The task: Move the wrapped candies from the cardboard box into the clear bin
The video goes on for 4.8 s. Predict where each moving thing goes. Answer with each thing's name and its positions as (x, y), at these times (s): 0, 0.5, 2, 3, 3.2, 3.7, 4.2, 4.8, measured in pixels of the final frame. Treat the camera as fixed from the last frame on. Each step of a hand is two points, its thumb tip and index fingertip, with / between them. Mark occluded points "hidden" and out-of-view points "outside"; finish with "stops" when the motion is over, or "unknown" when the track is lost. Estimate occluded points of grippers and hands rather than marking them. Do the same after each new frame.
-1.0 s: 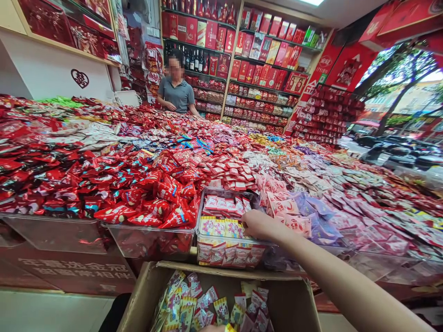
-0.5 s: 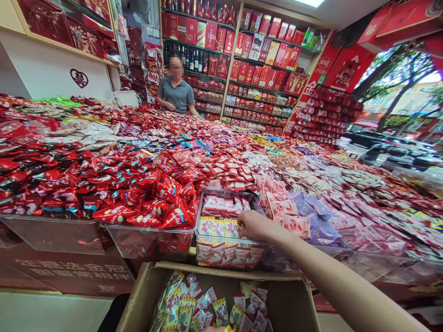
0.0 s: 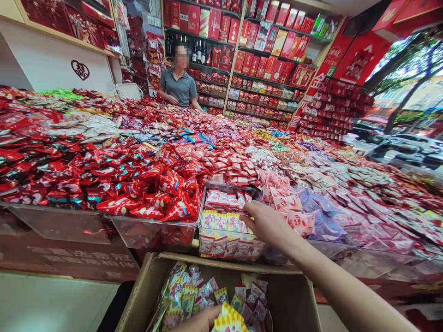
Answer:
handful of wrapped candies: (228, 323) outside (231, 317) outside outside (214, 287) (216, 299) (223, 300)
yellow wrapped candy: (230, 319) (234, 307) (249, 222) (256, 226) stops
yellow wrapped candy: hidden hidden hidden (247, 314) (247, 312) (239, 311) (244, 302) (215, 214)
yellow wrapped candy: hidden hidden (225, 309) (219, 293) (216, 288) (211, 278) (216, 303) (225, 305)
left hand: outside/(241, 324) (242, 325)/(237, 314) outside/(233, 311) (235, 299)/(230, 296) (233, 291)/(228, 287) (225, 281)/(224, 276) (221, 306)/(227, 301) (225, 314)/(225, 308)
right hand: (245, 221)/(245, 222) (242, 315)/(244, 310) (254, 221)/(248, 219) (254, 314)/(263, 317) (254, 309)/(260, 311) (249, 314)/(245, 312) (261, 303)/(257, 308) (219, 209)/(218, 208)

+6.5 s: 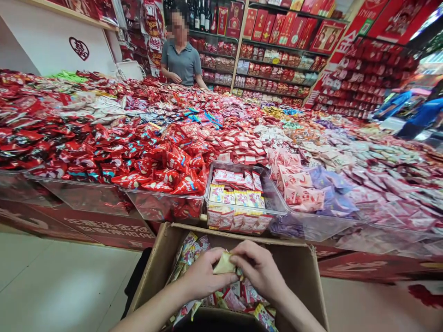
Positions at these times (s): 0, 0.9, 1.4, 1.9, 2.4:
handful of wrapped candies: (194, 302) (199, 295) (210, 282) (219, 268) (221, 263)
yellow wrapped candy: (224, 264) (231, 257) (255, 227) (247, 188) (233, 192)
pink and white wrapped candy: hidden (218, 271) (221, 266) (221, 264) (222, 262)
left hand: (234, 275)/(232, 269) (227, 251)/(227, 258) (228, 253)/(227, 256) (229, 261)/(228, 259) (230, 264)/(229, 261)
right hand: (236, 260)/(232, 260) (236, 264)/(239, 251) (264, 234)/(262, 224) (255, 180)/(254, 179) (235, 187)/(233, 188)

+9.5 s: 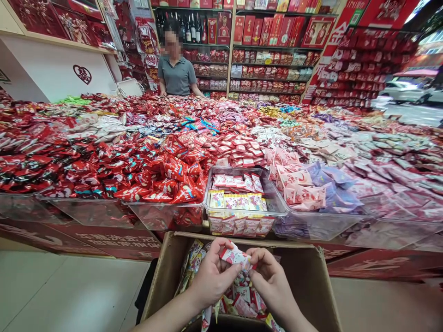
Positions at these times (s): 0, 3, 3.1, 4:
handful of wrapped candies: (210, 314) hidden hidden (218, 326)
pink and white wrapped candy: (237, 258) (216, 170) (216, 173) (219, 181)
right hand: (247, 268)/(253, 265) (211, 182)/(210, 176) (211, 179)/(211, 173) (237, 285)/(240, 273)

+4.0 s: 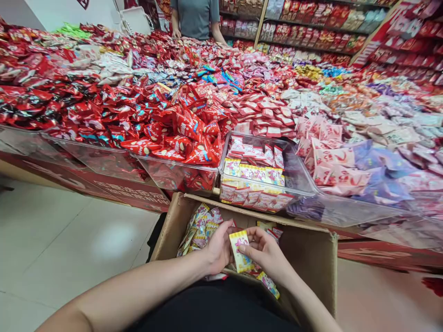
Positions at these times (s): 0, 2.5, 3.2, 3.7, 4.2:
left hand: (233, 221)/(242, 231) (215, 281)/(220, 281) unknown
right hand: (241, 247)/(244, 237) (255, 264)/(251, 270) unknown

